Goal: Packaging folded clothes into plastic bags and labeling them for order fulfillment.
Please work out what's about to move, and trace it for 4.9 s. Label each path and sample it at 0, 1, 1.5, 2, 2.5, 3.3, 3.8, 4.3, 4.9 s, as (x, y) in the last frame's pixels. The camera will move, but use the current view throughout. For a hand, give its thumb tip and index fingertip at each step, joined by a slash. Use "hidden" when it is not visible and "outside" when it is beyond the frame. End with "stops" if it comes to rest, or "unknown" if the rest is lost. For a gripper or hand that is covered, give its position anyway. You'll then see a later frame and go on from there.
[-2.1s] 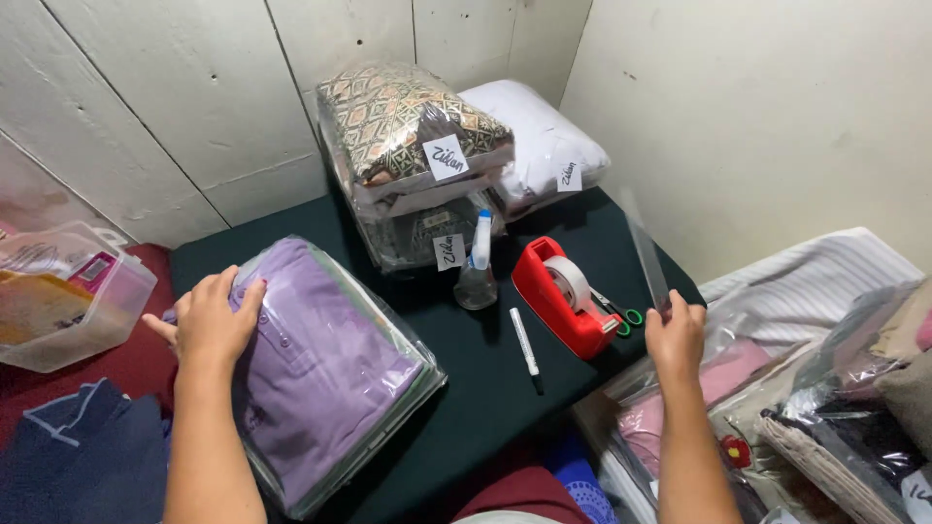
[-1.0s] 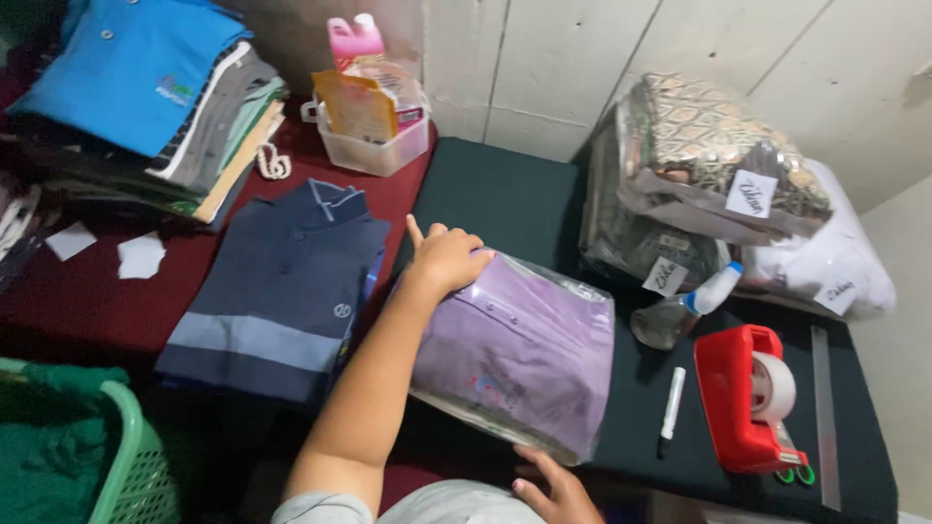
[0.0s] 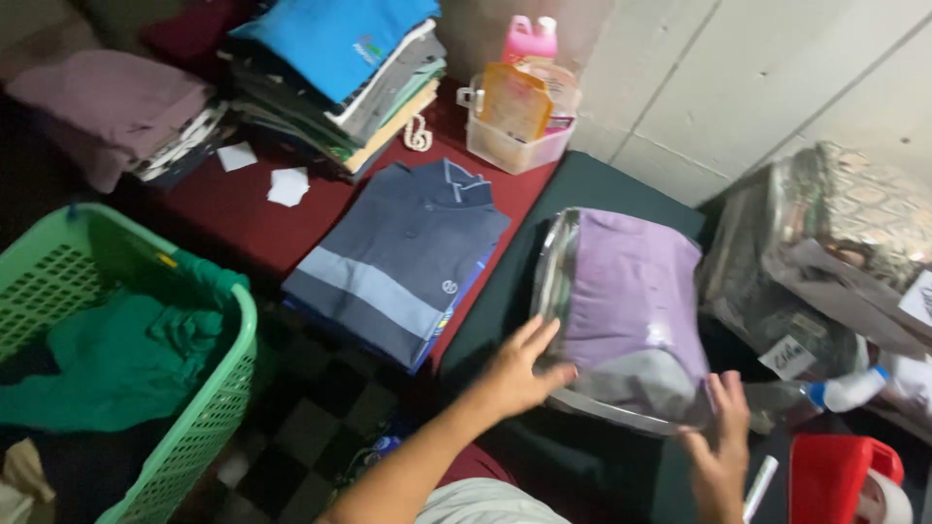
white paper label: (236, 156) (236, 156) (226, 182) (409, 301) (699, 490) (668, 461) (659, 452) stops
white marker pen: (759, 489) (759, 489) (759, 489) (759, 489) (735, 503) (734, 505) (690, 474) (696, 478) (705, 483)
left hand: (567, 366)/(546, 314) (257, 187)/(249, 169) (222, 196)/(213, 187) unknown
right hand: (672, 427)/(716, 376) (643, 370)/(659, 345) (615, 367)/(627, 338) (640, 358)/(669, 340) outside (701, 484)/(700, 474) (658, 457)/(660, 452) (663, 460)/(664, 458) (671, 465)/(671, 462)

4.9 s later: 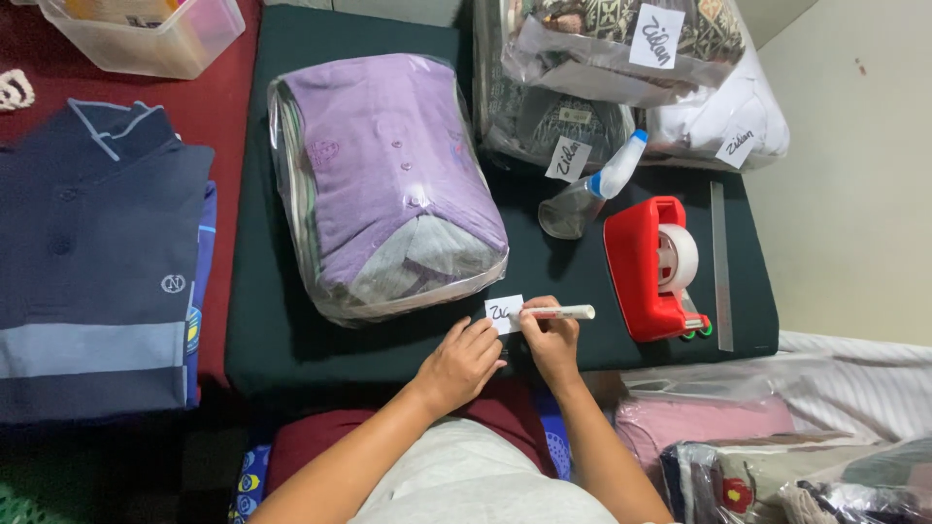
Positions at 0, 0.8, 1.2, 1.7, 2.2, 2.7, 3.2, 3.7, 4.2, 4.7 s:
white paper label: (504, 313) (503, 313) (503, 313) (504, 319) (512, 320) (512, 320) (519, 322) (515, 327) (466, 310) (340, 343)
white marker pen: (555, 311) (557, 315) (561, 316) (572, 320) (558, 355) (585, 296) (576, 295) stops
left hand: (502, 367)/(496, 350) (500, 365)/(495, 350) (500, 366)/(495, 348) (498, 368)/(495, 350) (500, 371)/(500, 351) (514, 368)/(508, 353) (508, 345)/(513, 313) (501, 336)/(507, 303) (457, 326)/(456, 304) (330, 357)/(319, 340)
right hand: (523, 313)/(523, 310) (529, 313)/(529, 311) (534, 314)/(534, 312) (535, 317)/(535, 311) (524, 360)/(522, 353) (563, 317)/(570, 322) (484, 425)/(471, 396) (539, 344)/(551, 327) (487, 313)/(481, 294) (689, 304)/(697, 292)

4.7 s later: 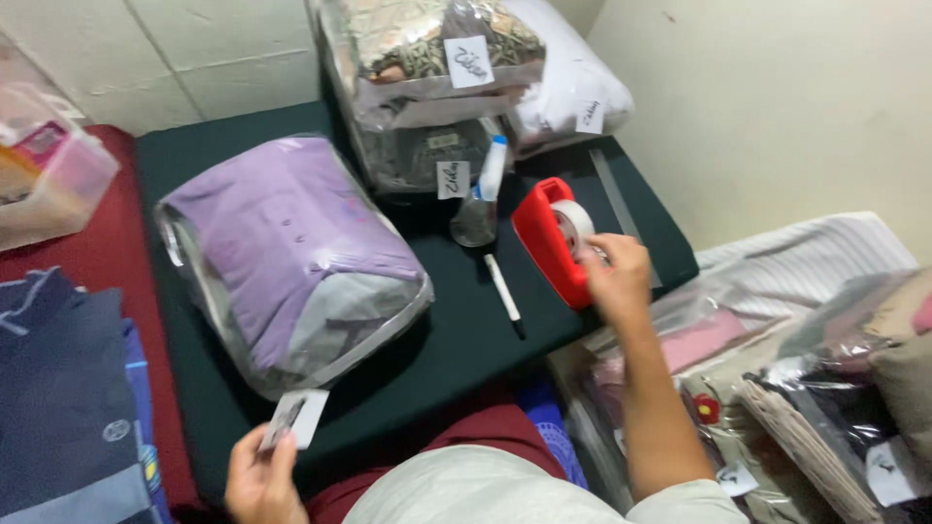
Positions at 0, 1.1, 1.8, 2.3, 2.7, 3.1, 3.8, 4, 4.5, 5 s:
white paper label: (296, 419) (329, 435) (330, 370) (360, 326) (341, 318) (345, 308) (338, 313) (335, 309) (336, 308) (345, 307)
left hand: (290, 437)/(274, 425) (324, 452)/(312, 440) (318, 389)/(314, 378) (358, 346)/(354, 335) (344, 360)/(316, 342) (348, 346)/(336, 312) (349, 335)/(345, 303) (350, 333)/(347, 303) (353, 332)/(351, 300) (354, 341)/(350, 302)
right hand: (582, 255)/(584, 243) (636, 283)/(620, 267) (614, 278)/(610, 281) (458, 319)/(469, 284) (360, 310)/(364, 266) (362, 299)/(363, 267) (346, 303)/(317, 276) (341, 310)/(316, 296) (328, 304)/(312, 289) (336, 295)/(319, 260)

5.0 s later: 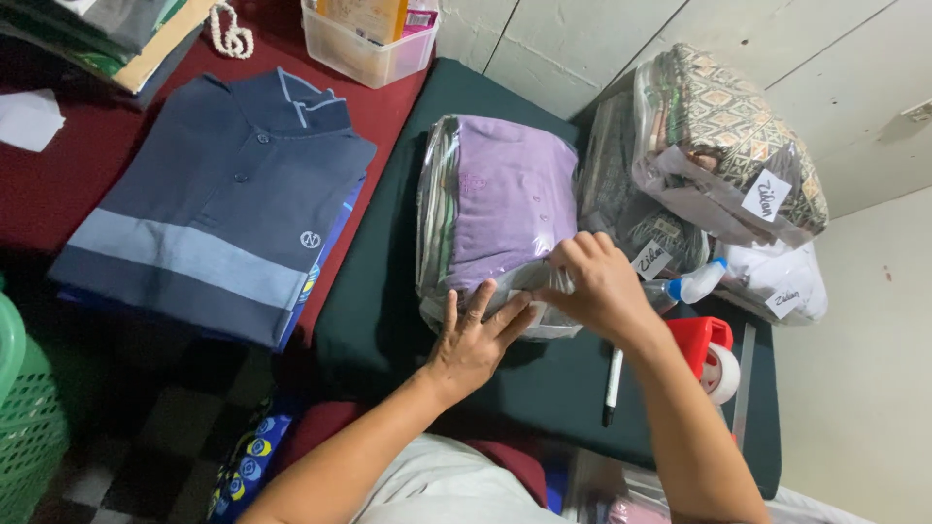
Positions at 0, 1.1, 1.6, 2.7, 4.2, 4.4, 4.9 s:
bagged clothes bundle with purple shirt: (498, 221) (498, 221) (498, 221) (501, 241) (623, 337) (887, 346) outside
white paper label: (527, 309) (528, 307) (519, 305) (503, 312) (612, 481) (840, 491) outside
left hand: (501, 336)/(532, 308) (515, 347)/(519, 325) (523, 376)/(539, 350) (421, 250)/(429, 246) (503, 384)/(486, 326) (800, 364)/(723, 284) (920, 328)/(892, 293)
right hand: (541, 297)/(557, 264) (555, 281)/(561, 261) (559, 295)/(570, 265) (589, 278)/(555, 271) (769, 447)/(721, 366) (874, 427)/(819, 354) outside/(924, 315)

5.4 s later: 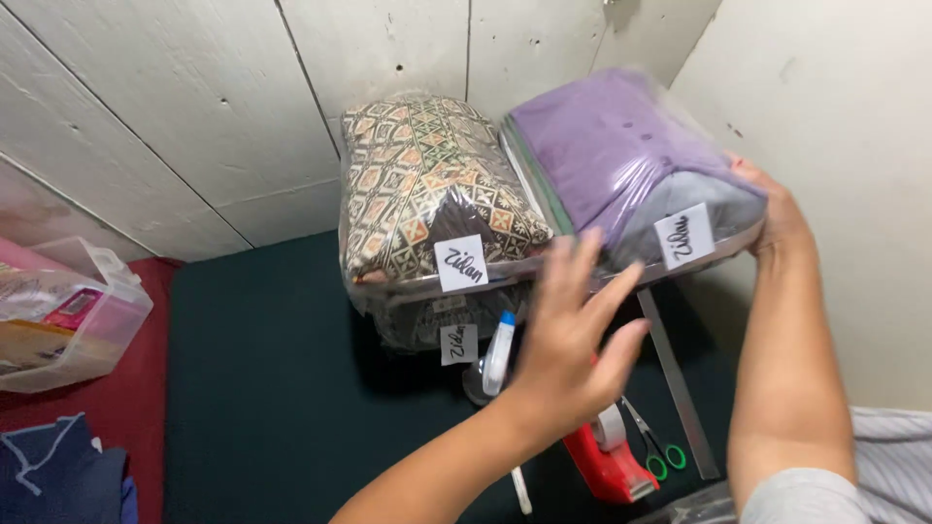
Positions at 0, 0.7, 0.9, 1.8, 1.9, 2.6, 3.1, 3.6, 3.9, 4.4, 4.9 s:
bagged clothes bundle with purple shirt: (633, 175) (610, 158) (613, 159) outside stops
white paper label: (684, 236) (660, 193) (664, 195) hidden hidden hidden hidden hidden hidden hidden hidden
folded stack with navy striped polo: (61, 480) (61, 480) (61, 480) (61, 480) (61, 480) (152, 501) (137, 513) (153, 506) (180, 506) (186, 498) outside
left hand: (634, 329)/(621, 267) (449, 307)/(429, 255) (430, 296)/(358, 243) outside outside outside outside outside outside outside outside
right hand: (736, 167)/(708, 152) (719, 132)/(683, 146) (744, 135)/(714, 145) unknown

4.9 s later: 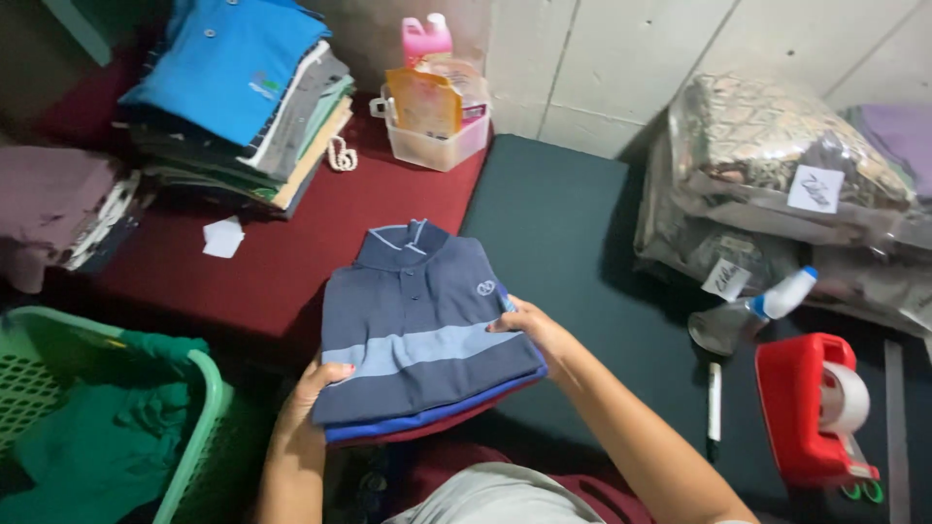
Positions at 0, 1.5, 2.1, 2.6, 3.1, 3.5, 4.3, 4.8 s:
folded stack with navy striped polo: (419, 335) (536, 297) stops
left hand: (344, 365)/(356, 332) (471, 372)/(461, 364) (477, 345)/(464, 329) (481, 358)/(471, 334) (476, 373)/(464, 347) (474, 340)/(463, 325) (480, 294)/(464, 290) (472, 354)/(464, 337)
right hand: (496, 328)/(482, 304) (622, 387)/(622, 385) (610, 380)/(621, 384) (622, 372)/(629, 353) (616, 385)/(624, 370) (616, 376)/(624, 362) (614, 376)/(620, 365) (612, 382)/(614, 372)

